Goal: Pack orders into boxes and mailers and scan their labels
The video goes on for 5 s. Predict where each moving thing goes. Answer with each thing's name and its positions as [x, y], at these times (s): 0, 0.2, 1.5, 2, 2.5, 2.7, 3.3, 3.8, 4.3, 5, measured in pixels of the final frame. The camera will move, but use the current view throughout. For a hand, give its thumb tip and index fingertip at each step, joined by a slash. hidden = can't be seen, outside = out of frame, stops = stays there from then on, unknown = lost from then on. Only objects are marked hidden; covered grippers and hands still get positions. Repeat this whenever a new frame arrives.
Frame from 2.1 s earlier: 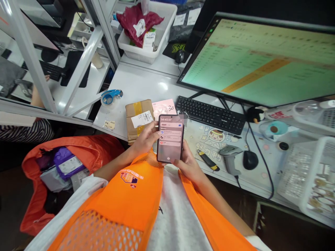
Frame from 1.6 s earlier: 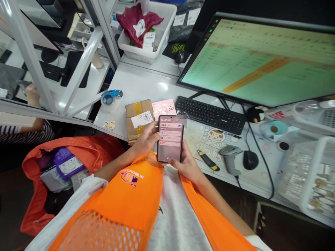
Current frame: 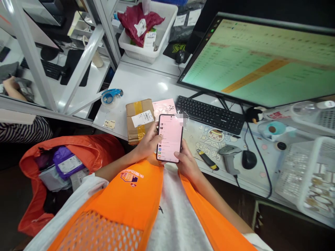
black smartphone: [170, 139] [170, 139] [167, 138] [168, 138] [164, 131] [165, 123] [166, 117] [167, 116] [168, 116] [175, 127]
left hand: [166, 135]/[165, 126] [165, 134]/[165, 127] [164, 140]/[166, 122] [166, 149]/[164, 121] [159, 139]/[160, 136] [162, 132]/[164, 133] [167, 125]/[168, 125] [170, 124]/[168, 130] [170, 124]/[168, 130] [172, 138]/[176, 144]
right hand: [172, 150]/[170, 136] [171, 151]/[170, 136] [170, 162]/[168, 134] [170, 158]/[168, 135] [185, 124]/[181, 126] [187, 116]/[180, 112] [182, 115]/[182, 105] [183, 116]/[184, 104] [182, 117]/[185, 104] [200, 123]/[201, 118]

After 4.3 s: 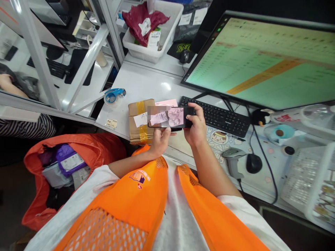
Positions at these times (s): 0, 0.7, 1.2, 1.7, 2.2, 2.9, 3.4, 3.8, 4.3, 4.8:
black smartphone: [170, 117] [177, 128] [182, 132] [177, 131] [183, 131] stops
left hand: [172, 125]/[170, 131] [174, 139]/[178, 146] [174, 140]/[179, 138] unknown
right hand: [185, 118]/[188, 105] [204, 125]/[205, 120] [216, 129]/[214, 127] [183, 147]/[180, 133] [186, 148]/[186, 130] [178, 147]/[185, 132] stops

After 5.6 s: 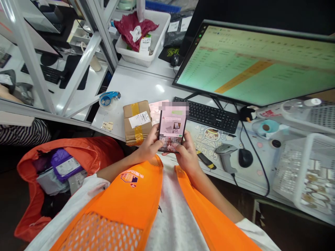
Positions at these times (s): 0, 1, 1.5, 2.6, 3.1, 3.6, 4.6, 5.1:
left hand: [167, 140]/[166, 125] [164, 136]/[165, 123] [165, 133]/[164, 125] [163, 130]/[163, 125] [165, 131]/[162, 126] [161, 131]/[163, 124] [163, 136]/[165, 124] [168, 133]/[163, 127]

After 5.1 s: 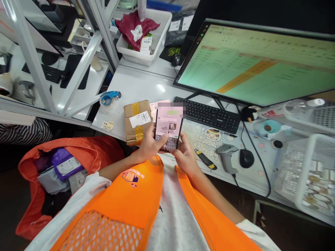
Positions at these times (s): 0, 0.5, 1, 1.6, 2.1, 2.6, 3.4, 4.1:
black smartphone: [169, 130] [173, 130] [172, 130] [173, 131] [184, 145] [187, 149] stops
black computer mouse: [247, 158] [247, 158] [247, 158] [247, 158] [258, 158] [253, 158] [250, 158] [249, 160]
left hand: [169, 133]/[164, 127] [167, 145]/[169, 125] [165, 139]/[168, 125] [166, 140]/[168, 128] [184, 144]/[183, 141] [189, 149]/[185, 144] [194, 119]/[193, 114] [192, 120]/[186, 110]
right hand: [168, 148]/[171, 132] [171, 141]/[175, 131] [169, 146]/[175, 132] [179, 136]/[173, 133] [250, 154]/[253, 150] [249, 157]/[257, 150] [246, 155]/[250, 147] [246, 157]/[251, 150]

